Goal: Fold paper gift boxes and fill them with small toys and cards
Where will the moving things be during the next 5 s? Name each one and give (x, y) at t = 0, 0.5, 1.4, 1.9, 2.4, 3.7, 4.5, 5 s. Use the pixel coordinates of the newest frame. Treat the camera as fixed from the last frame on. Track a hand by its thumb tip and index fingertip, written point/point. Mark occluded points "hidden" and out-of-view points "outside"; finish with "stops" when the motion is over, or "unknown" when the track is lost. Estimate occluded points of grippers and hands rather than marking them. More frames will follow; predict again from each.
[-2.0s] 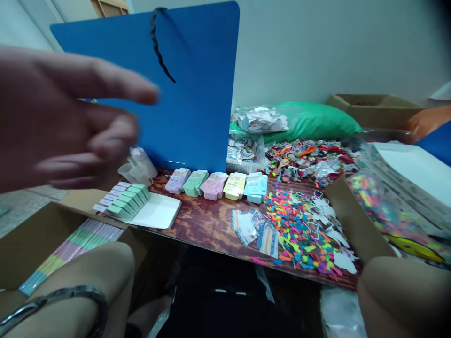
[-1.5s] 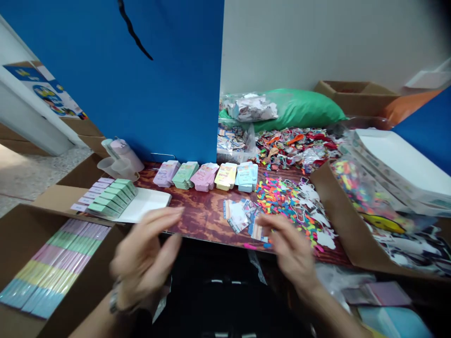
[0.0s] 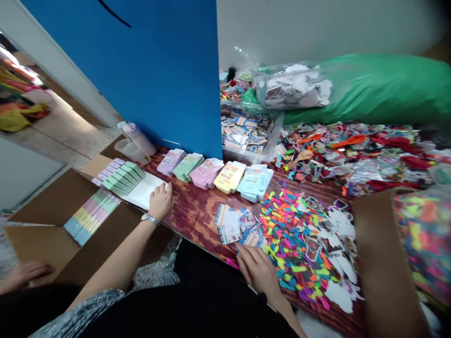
pink paper gift box: (207, 171) (207, 171) (207, 171) (212, 168) (211, 172) (194, 191) (196, 195) (199, 198)
left hand: (174, 195)/(170, 183) (161, 197)/(165, 194) (194, 168)/(190, 157) (215, 177)/(205, 158) (212, 181)/(203, 159) (202, 196)/(188, 171) (201, 211)/(196, 180) (201, 211)/(197, 188)
right hand: (241, 255)/(236, 243) (225, 237)/(221, 227) (189, 226)/(188, 220) (203, 232)/(202, 225) (216, 199)/(217, 183) (196, 195)/(194, 186) (211, 203)/(213, 195) (221, 208)/(226, 202)

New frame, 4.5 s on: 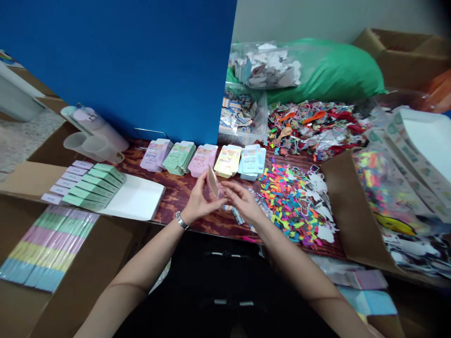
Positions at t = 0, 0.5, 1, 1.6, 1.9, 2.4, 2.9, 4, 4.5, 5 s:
pink paper gift box: (212, 185) (208, 188) (214, 193) (221, 195) (220, 194) (225, 196) (245, 225) (238, 224) (238, 221) (235, 220)
blue striped card packet: hidden (226, 199) (230, 181) (245, 185) (242, 185) (238, 191) hidden hidden hidden hidden
left hand: (224, 200)/(209, 168) (215, 200)/(203, 178) (221, 201)/(211, 184) (223, 203)/(219, 186) (226, 204)/(216, 185) (228, 204)/(223, 186) (238, 236)/(245, 211) (231, 236)/(239, 212) (232, 233)/(239, 210) (230, 232)/(236, 208)
right hand: (228, 189)/(223, 182) (228, 193)/(230, 187) (243, 178)/(241, 173) (255, 188)/(254, 181) (255, 189)/(255, 183) (246, 199)/(239, 190) (251, 229)/(248, 218) (247, 205)/(249, 196) (278, 203)/(276, 197) (273, 214)/(271, 210)

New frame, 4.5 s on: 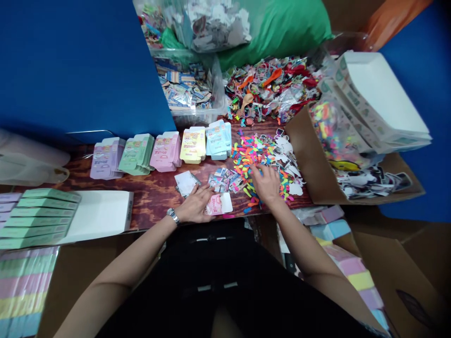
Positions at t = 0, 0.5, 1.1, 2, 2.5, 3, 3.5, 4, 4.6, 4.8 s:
pink paper gift box: (218, 204) (215, 204) (205, 203) (219, 198) (213, 186) (197, 199) (206, 190) (213, 185) (221, 179) (222, 182)
left hand: (214, 217)/(216, 194) (211, 217)/(212, 192) (204, 216)/(204, 192) (218, 210)/(219, 188) (214, 199)/(211, 175) (201, 208)/(195, 187) (212, 199)/(203, 179) (216, 195)/(208, 175) (223, 188)/(217, 169) (224, 189)/(217, 170)
right hand: (250, 175)/(248, 170) (249, 187)/(247, 184) (218, 187)/(213, 178) (222, 181)/(219, 172) (246, 213)/(240, 202) (269, 193)/(271, 179) (274, 167)/(276, 160) (257, 163)/(259, 162) (254, 165)/(257, 162) (254, 166)/(256, 166)

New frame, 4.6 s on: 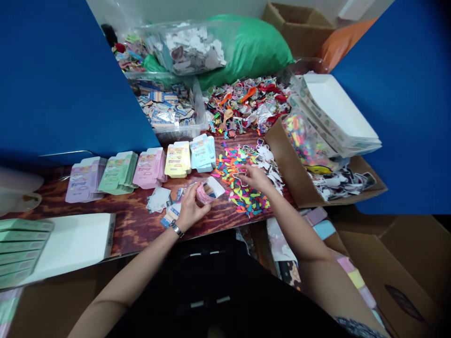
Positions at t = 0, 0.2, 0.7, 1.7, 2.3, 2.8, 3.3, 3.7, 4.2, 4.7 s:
pink paper gift box: (206, 192) (207, 195) (209, 190) (200, 190) (203, 190) (203, 181) (196, 182) (192, 188) (190, 191) (181, 198)
small colorful toy: (241, 175) (237, 176) (218, 185) hidden hidden hidden hidden hidden hidden hidden
dark hair tie with charm: hidden hidden hidden (233, 133) (231, 133) (236, 130) (195, 169) hidden hidden hidden
left hand: (209, 201)/(202, 183) (209, 202)/(201, 183) (211, 199)/(202, 181) (200, 195)/(193, 176) (202, 195)/(195, 177) (207, 187)/(196, 172) (202, 187)/(190, 172) (199, 195)/(186, 173) (195, 199)/(176, 175) (186, 205)/(168, 181)
right hand: (238, 175)/(241, 172) (239, 176)/(241, 176) (221, 185)/(219, 185) (231, 132)/(237, 133) (230, 133)/(234, 131) (234, 130)/(239, 128) (198, 172)/(197, 166) (198, 181)/(191, 177) (191, 186)/(187, 182) (186, 201)/(175, 188)

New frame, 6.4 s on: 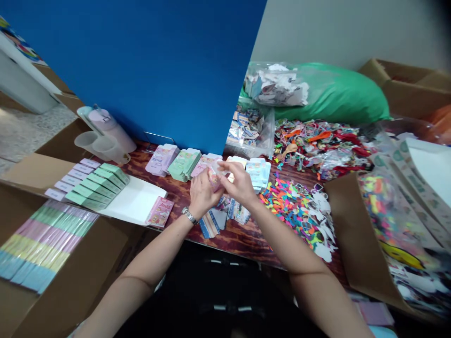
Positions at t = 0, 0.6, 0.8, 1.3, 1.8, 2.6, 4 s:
pink paper gift box: (215, 180) (224, 190) (224, 191) (221, 196) (211, 193) (222, 200) (254, 212)
blue striped card packet: hidden hidden hidden hidden (233, 208) (247, 188) (255, 211)
left hand: (224, 186)/(208, 169) (229, 200)/(222, 179) (230, 201)/(218, 175) (219, 200)/(216, 174) (229, 206)/(218, 179) (227, 210)/(217, 188) (255, 225)/(253, 198)
right hand: (219, 175)/(218, 165) (232, 185)/(228, 183) (231, 191)/(226, 187) (223, 200)/(220, 188) (230, 209)/(232, 195) (263, 194)/(262, 186) (306, 216)/(311, 206)

